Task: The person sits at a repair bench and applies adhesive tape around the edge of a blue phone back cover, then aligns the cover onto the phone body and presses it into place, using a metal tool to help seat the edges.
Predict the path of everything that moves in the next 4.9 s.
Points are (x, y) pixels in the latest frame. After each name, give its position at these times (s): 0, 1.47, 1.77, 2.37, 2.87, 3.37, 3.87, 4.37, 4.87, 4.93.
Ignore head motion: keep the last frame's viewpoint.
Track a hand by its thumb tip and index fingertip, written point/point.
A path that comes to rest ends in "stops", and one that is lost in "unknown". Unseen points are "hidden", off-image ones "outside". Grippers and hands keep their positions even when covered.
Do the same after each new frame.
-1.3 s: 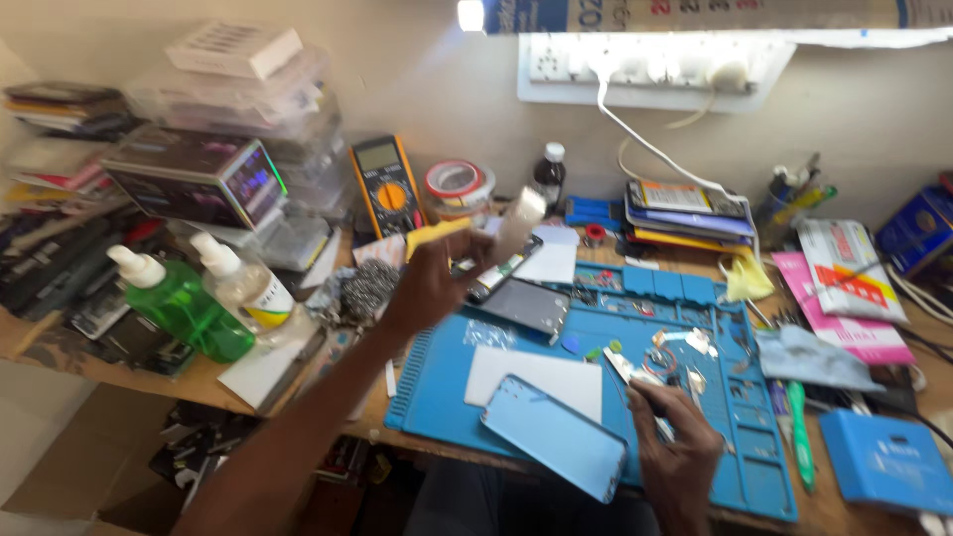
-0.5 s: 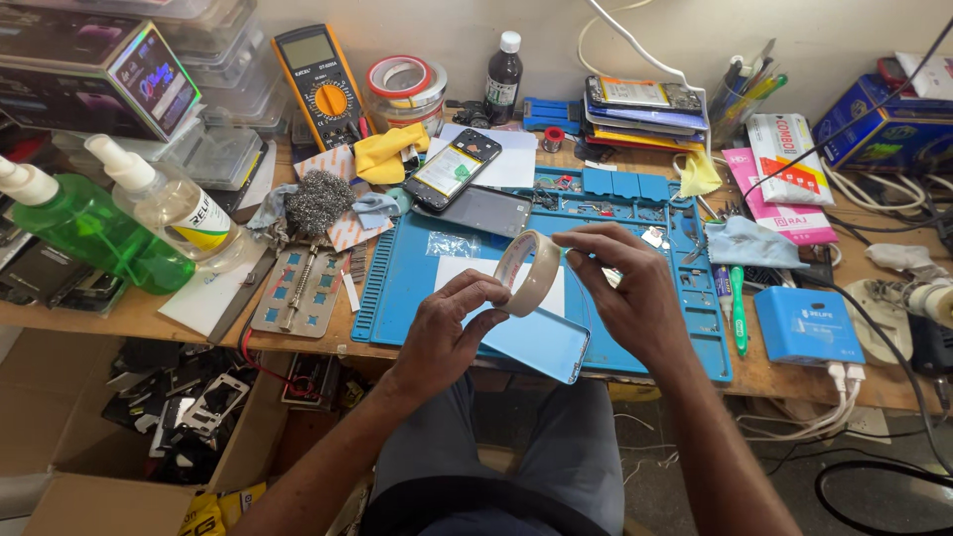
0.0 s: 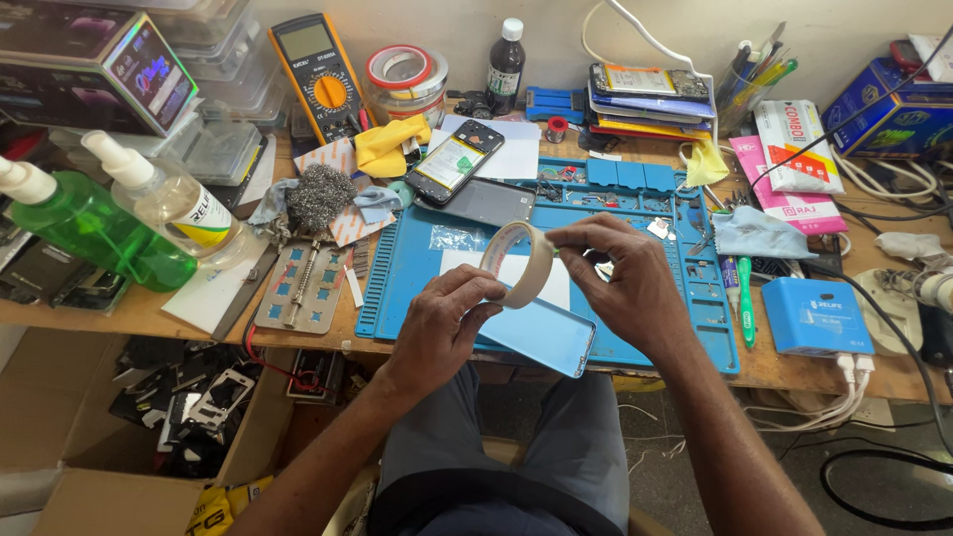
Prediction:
roll of clear adhesive tape: (517, 264) hidden (536, 278) (542, 290) (543, 292) (527, 301) (529, 354) (528, 387) hidden hidden
right hand: (564, 256)/(554, 236) (556, 230)/(554, 196) (544, 261)/(537, 214) (589, 266)/(570, 236) (581, 275)/(567, 233) (550, 268)/(533, 220) (558, 252)/(544, 211) (559, 328)/(560, 292) (597, 375)/(591, 366) (581, 405)/(575, 399)

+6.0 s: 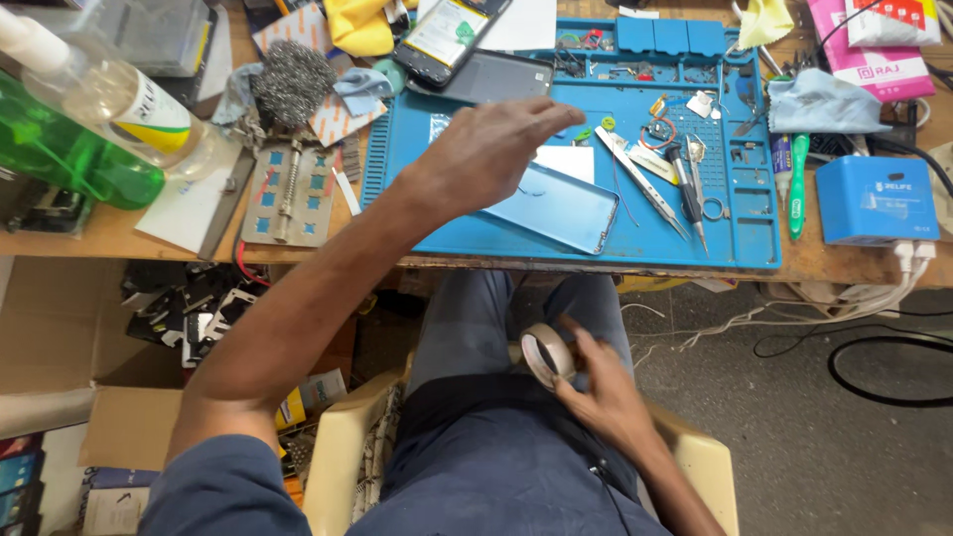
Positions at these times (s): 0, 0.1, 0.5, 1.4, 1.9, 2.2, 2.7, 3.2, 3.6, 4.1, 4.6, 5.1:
roll of clear adhesive tape: (546, 356) (564, 349) (552, 304) (558, 308) (565, 299) (570, 300) (569, 298) (568, 280) (582, 245) (581, 235) (580, 230) (576, 227)
left hand: (528, 148)/(581, 117) (549, 172)/(583, 144) (537, 272)/(561, 238) (551, 271)/(566, 229) (559, 261)/(571, 231) (564, 263)/(576, 233) (571, 261)/(584, 227) (554, 282)/(578, 239) (576, 262)/(574, 226) (596, 265)/(587, 244) (599, 261)/(588, 240) (598, 257)/(585, 234)
right hand: (559, 379)/(570, 312) (583, 383)/(600, 307) (567, 355)/(599, 270) (593, 299)/(586, 272) (604, 304)/(590, 248) (605, 302)/(598, 241) (607, 298)/(598, 230) (609, 295)/(611, 258) (619, 268)/(620, 247) (624, 259)/(628, 242) stops

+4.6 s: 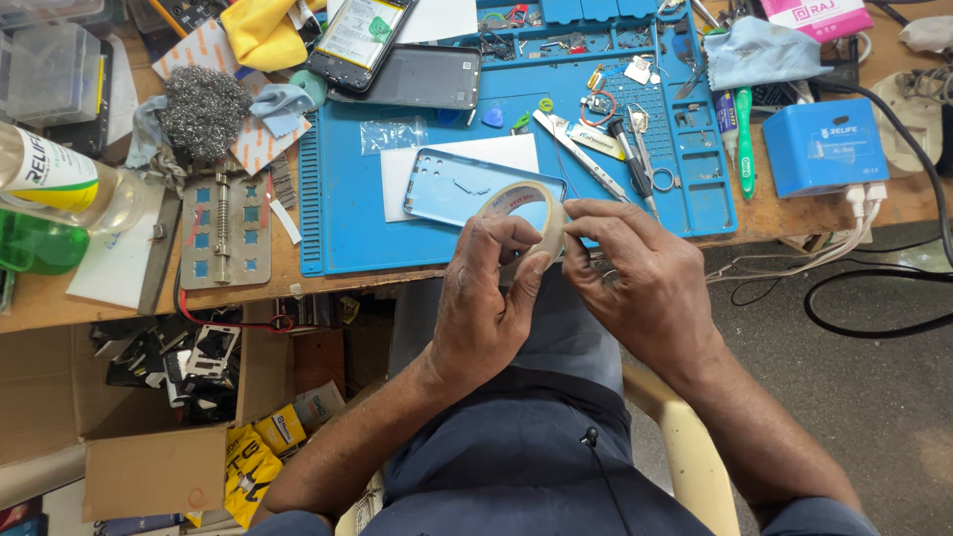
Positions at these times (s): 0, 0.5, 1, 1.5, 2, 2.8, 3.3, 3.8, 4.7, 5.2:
roll of clear adhesive tape: (523, 226) (517, 224) (509, 224) (512, 227) (506, 204) (499, 162) (489, 143) (423, 124) (408, 127) (418, 136)
small metal scissors: (649, 155) (649, 155) (649, 155) (649, 155) (649, 155) (649, 155) (649, 155) (649, 155) (640, 152) (579, 103)
left hand: (545, 257)/(531, 236) (543, 254)/(526, 231) (527, 247)/(510, 220) (535, 255)/(515, 230) (527, 224)/(507, 196) (514, 162)/(493, 145) (507, 135)/(482, 110) (400, 79)/(394, 78) (395, 62)/(392, 62) (409, 80)/(407, 77)
right hand: (569, 246)/(576, 226) (570, 250)/(568, 227) (567, 237)/(567, 220) (559, 244)/(569, 223) (555, 213)/(560, 194) (551, 130)/(551, 140) (492, 108)/(492, 119) (685, 148)/(688, 122) (660, 179)/(656, 116) (604, 129)/(594, 54)

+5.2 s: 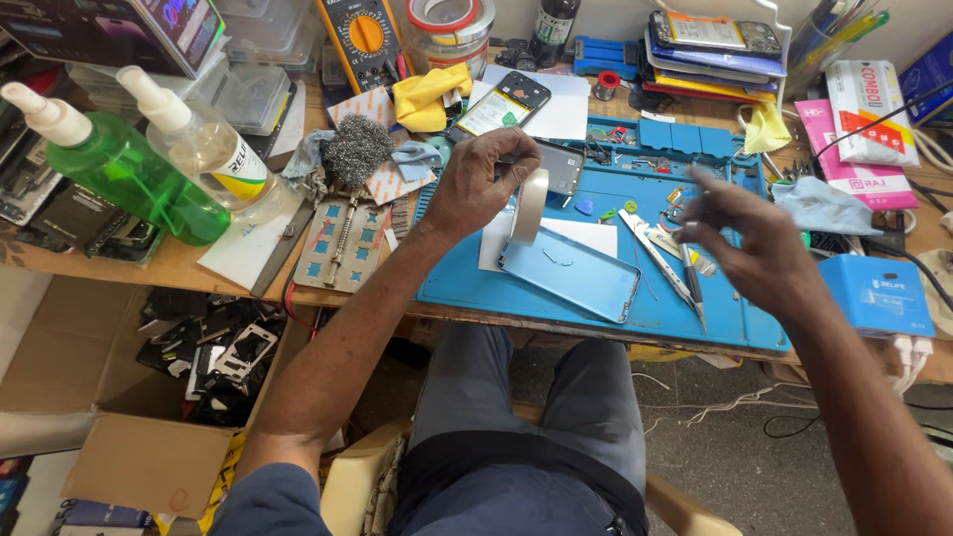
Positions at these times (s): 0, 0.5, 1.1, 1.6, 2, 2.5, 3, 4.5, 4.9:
roll of clear adhesive tape: (529, 207) (530, 228) (539, 236) (542, 234) (546, 232) (537, 237) (448, 187) (443, 206) (443, 206)
blue phone back cover: (570, 272) (570, 272) (570, 272) (570, 272) (570, 272) (570, 272) (568, 272) (547, 271) (548, 269)
small metal scissors: (688, 211) (586, 208) (579, 217) (691, 231) (704, 235) stops
left hand: (536, 164)/(534, 161) (543, 181)/(544, 176) (557, 189)/(556, 188) (550, 181)/(560, 178) (552, 183)/(565, 177) (562, 208)/(555, 162) (466, 195)/(477, 160) (549, 236)/(547, 230) (549, 235)/(546, 230)
right hand: (686, 237)/(689, 178) (604, 255)/(591, 203) (593, 255)/(577, 215) (693, 249)/(689, 206) (595, 190)/(590, 161) (587, 179)/(596, 177) (601, 275)/(604, 231) (578, 250)/(578, 187) (576, 246)/(585, 184)

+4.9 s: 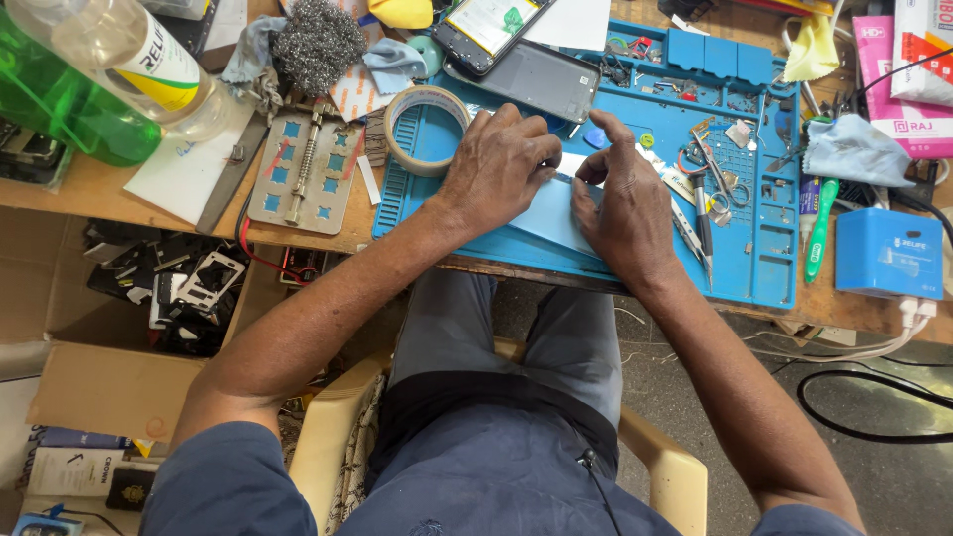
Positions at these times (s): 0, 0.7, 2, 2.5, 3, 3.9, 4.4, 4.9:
blue phone back cover: (546, 211) (550, 212) (581, 215) (570, 202) (558, 189) (552, 170) (544, 153) (540, 152)
left hand: (550, 171)/(547, 165) (554, 170)/(548, 163) (585, 158)/(582, 139) (588, 233)/(600, 184) (585, 240)/(592, 174) (569, 268)/(589, 169) (529, 252)/(554, 157) (537, 249)/(554, 155)
right hand: (579, 185)/(599, 112) (569, 184)/(581, 114) (601, 174)/(647, 118) (608, 177)/(658, 130) (602, 190)/(651, 146) (573, 200)/(644, 153) (601, 162)/(589, 168) (603, 162)/(594, 161)

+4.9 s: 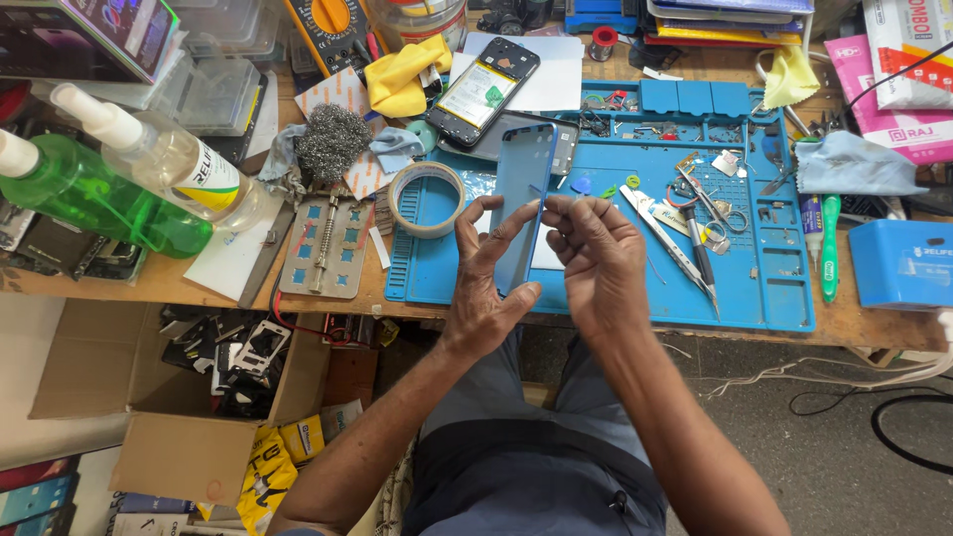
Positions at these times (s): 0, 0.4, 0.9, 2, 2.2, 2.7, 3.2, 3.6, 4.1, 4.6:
blue phone back cover: (523, 207) (514, 209) (514, 211) (518, 214) (519, 213) (523, 218) (528, 220) (528, 218) (548, 251) (555, 279)
left hand: (532, 295)/(533, 209) (550, 289)/(541, 214) (551, 288)/(541, 215) (544, 297)/(547, 221) (541, 300)/(545, 219) (547, 302)/(554, 224) (548, 301)/(557, 225) (551, 297)/(555, 220) (505, 242)/(477, 168) (520, 221)/(528, 223)
right hand: (583, 209)/(575, 208) (571, 218)/(558, 215) (572, 216)/(552, 213) (562, 226)/(544, 213) (568, 236)/(566, 211) (569, 228)/(562, 222) (575, 224)/(564, 232) (563, 245)/(556, 234) (590, 251)/(583, 245) (573, 259)/(569, 237)

